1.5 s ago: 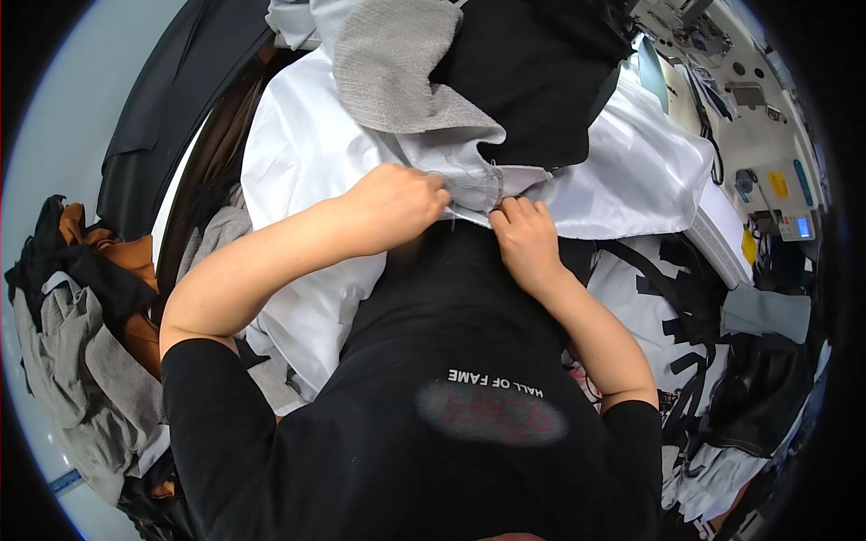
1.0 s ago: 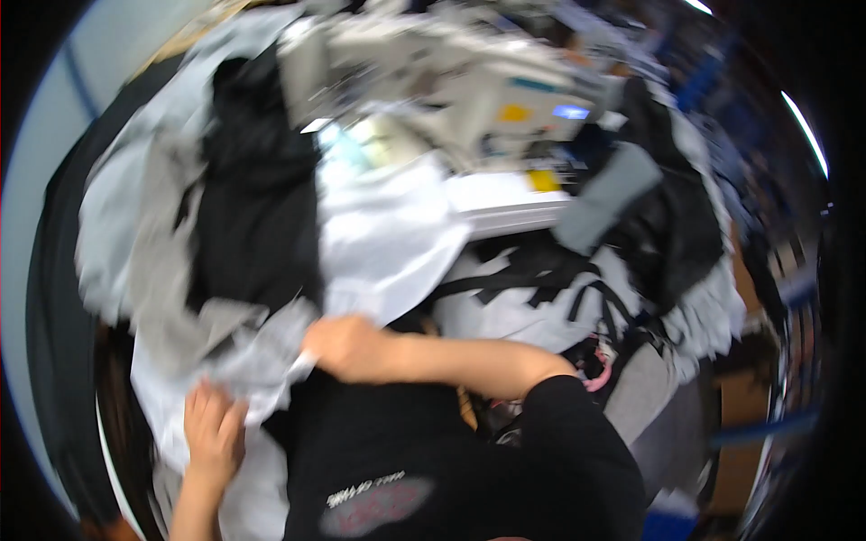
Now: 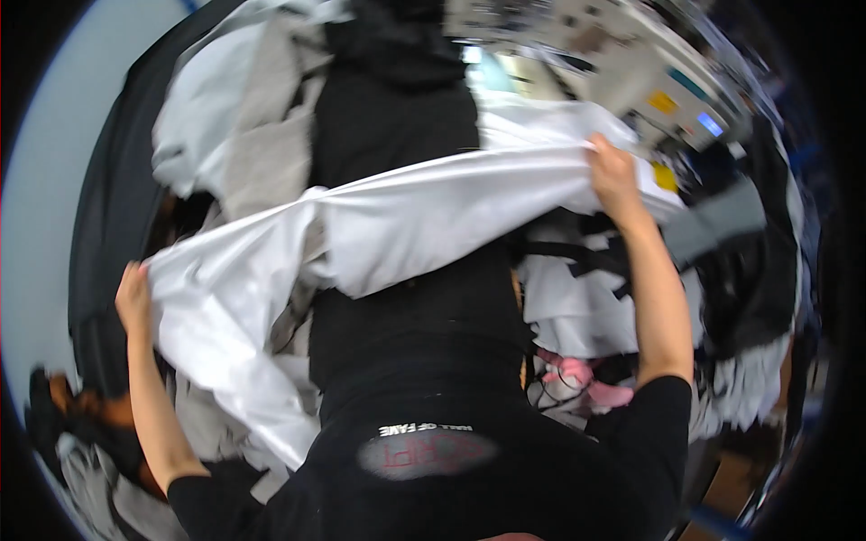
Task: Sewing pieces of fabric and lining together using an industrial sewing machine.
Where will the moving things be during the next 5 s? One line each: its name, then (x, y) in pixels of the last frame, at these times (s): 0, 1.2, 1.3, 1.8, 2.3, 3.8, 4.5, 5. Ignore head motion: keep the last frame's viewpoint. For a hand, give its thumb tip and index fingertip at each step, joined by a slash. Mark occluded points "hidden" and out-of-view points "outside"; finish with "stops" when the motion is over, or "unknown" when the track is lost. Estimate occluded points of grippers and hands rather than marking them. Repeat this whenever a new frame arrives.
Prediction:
white satin lining: (386, 223) (361, 301) (361, 303) (388, 293) (473, 214) (409, 196) (295, 250) (311, 254)
black and textured gray fabric panel: (352, 122) (352, 122) (352, 122) (352, 122) (352, 122) (325, 100) (357, 78) (336, 96)
left hand: (143, 267)/(142, 267) (381, 341)/(361, 319) (370, 334)/(357, 325) (322, 344)/(330, 345) (272, 312)/(268, 326) (333, 107)/(335, 107) (239, 127)/(249, 96) (298, 146)/(299, 122)
right hand: (587, 148)/(586, 150) (424, 307)/(407, 268) (432, 302)/(419, 265) (395, 293)/(388, 270) (434, 256)/(443, 264) (388, 234)/(385, 212) (268, 147)/(275, 119) (284, 325)/(283, 309)

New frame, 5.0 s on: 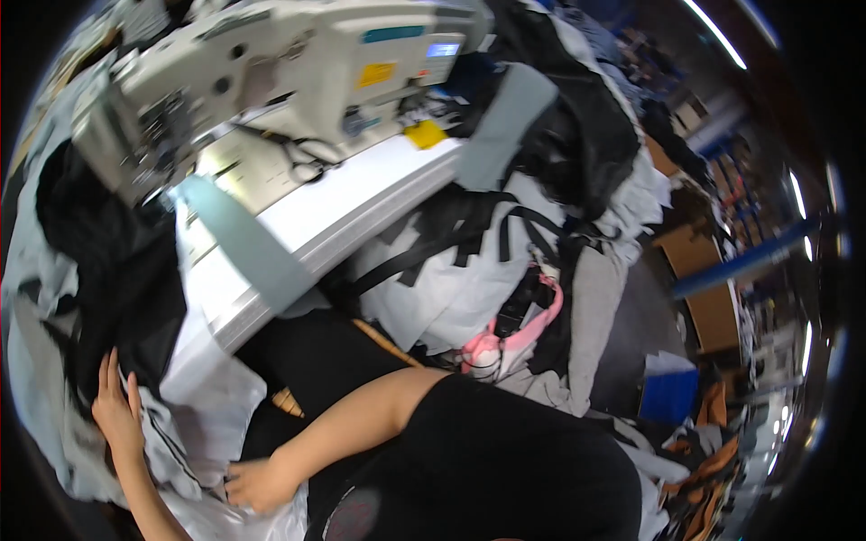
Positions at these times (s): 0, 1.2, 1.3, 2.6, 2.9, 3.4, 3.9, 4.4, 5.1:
white satin lining: (216, 440) (294, 456) (295, 483) outside (271, 531) (270, 539) outside outside outside
black and textured gray fabric panel: (115, 318) (160, 398) (172, 414) (193, 428) (195, 398) (157, 389) (147, 395) (261, 389) (158, 521)
pale gray and black fabric panel: (38, 243) (38, 243) (38, 243) (38, 243) (38, 243) (38, 243) (46, 217) (104, 381) (152, 401)
left hand: (129, 372)/(113, 348) (254, 493)/(242, 489) (272, 501)/(262, 495) (304, 473)/(304, 484) (207, 376)/(174, 345) (138, 462)/(131, 484) (32, 295)/(29, 291) (219, 488)/(200, 477) (269, 491)/(258, 488)
right hand: (255, 508)/(242, 497) (286, 412)/(286, 413) (288, 421)/(286, 423) (307, 430)/(291, 423) (317, 426)/(295, 425) (310, 421)/(287, 425) (300, 427)/(287, 432) (312, 425)/(290, 426) (315, 433)/(298, 427)

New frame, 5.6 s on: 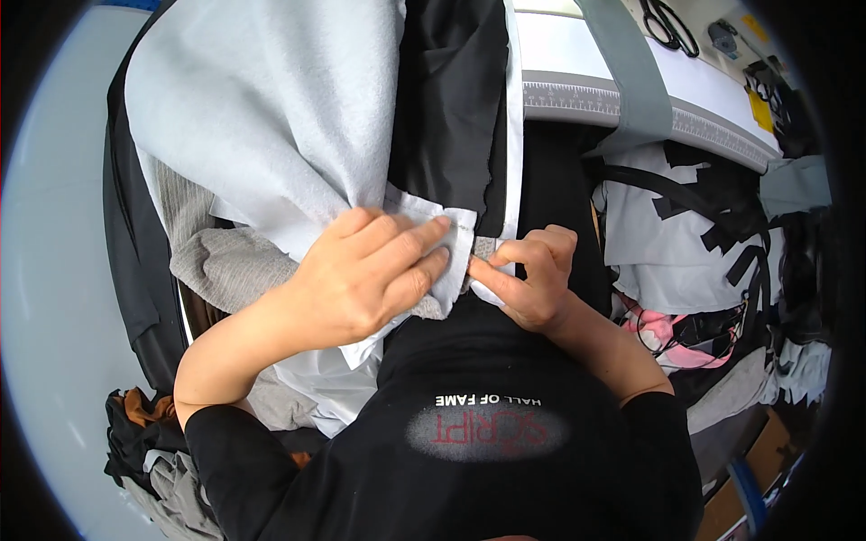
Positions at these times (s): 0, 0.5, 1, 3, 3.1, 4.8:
white satin lining: (332, 379) (338, 385) (324, 355) (314, 333) (315, 333) (353, 297)
black and textured gray fabric panel: (230, 257) (241, 256) (275, 282) (330, 249) (330, 249) (271, 107)
pale gray and black fabric panel: (338, 122) (353, 132) (344, 87) (332, 27) (332, 23) outside
left hand: (411, 285)/(430, 254) (437, 285)/(462, 253) (408, 118)/(362, 76) (466, 50)/(495, 27) (464, 44)/(494, 22) outside/(395, 4)
right hand: (479, 275)/(474, 267) (482, 279)/(496, 280) (483, 270)/(487, 264) (512, 198)/(511, 176) (512, 191)/(510, 169) outside

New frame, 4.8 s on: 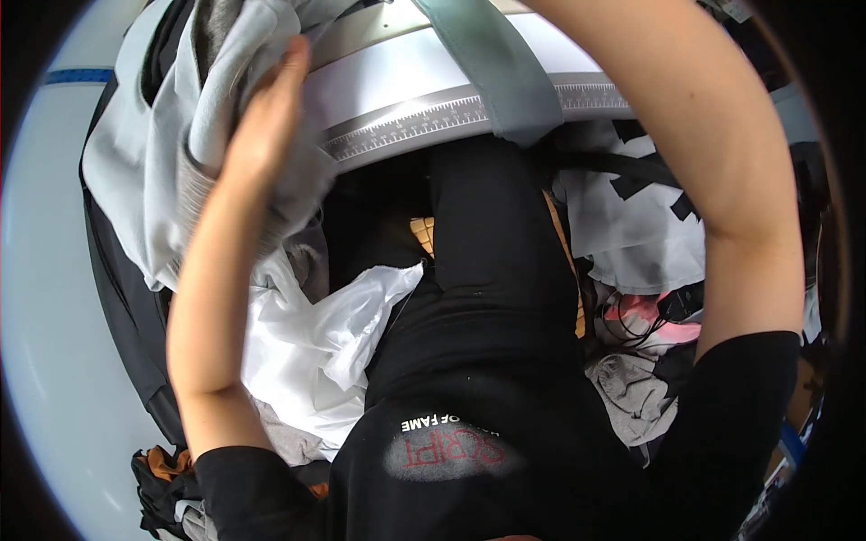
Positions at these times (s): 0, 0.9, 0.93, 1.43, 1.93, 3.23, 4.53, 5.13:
white satin lining: (318, 345) (309, 344) (310, 344) (302, 333) (296, 332) (370, 292) (294, 356) (301, 353)
black and textured gray fabric panel: (210, 189) (279, 223) (279, 222) (260, 215) (285, 205) (229, 122) (197, 141) (246, 106)
pale gray and black fabric panel: (176, 122) (210, 89) (211, 90) (197, 99) (191, 91) (176, 70) (179, 74) (186, 77)
left hand: (305, 48)/(303, 54) (371, 111)/(376, 72) (372, 112)/(382, 68) (361, 73)/(372, 45) (361, 69)/(353, 18) (280, 124)/(286, 84) (321, 99)/(292, 73) (333, 125)/(323, 91)
right hand: outside (414, 118)/(408, 109) (415, 118)/(410, 109) (402, 71)/(396, 70) (395, 34)/(380, 27) (353, 51)/(363, 56) (382, 38)/(369, 31) (385, 42)/(371, 32)

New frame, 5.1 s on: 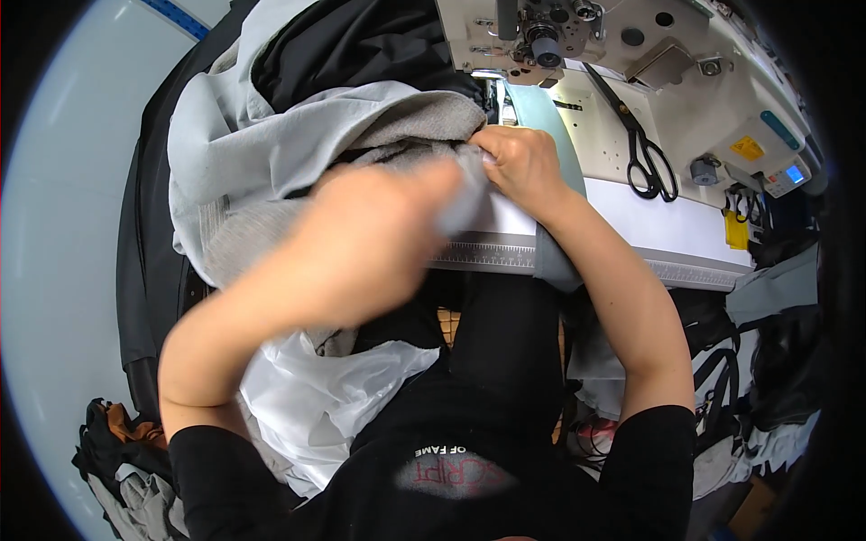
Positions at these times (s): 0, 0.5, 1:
black and textured gray fabric panel: (352, 176) (404, 278) (417, 284)
pale gray and black fabric panel: (298, 108) (308, 120) (315, 126)
left hand: (433, 242)/(435, 212) (446, 219)/(457, 183) (466, 233)/(471, 201)
right hand: (479, 158)/(471, 145) (491, 173)/(478, 159) (508, 172)/(478, 156)

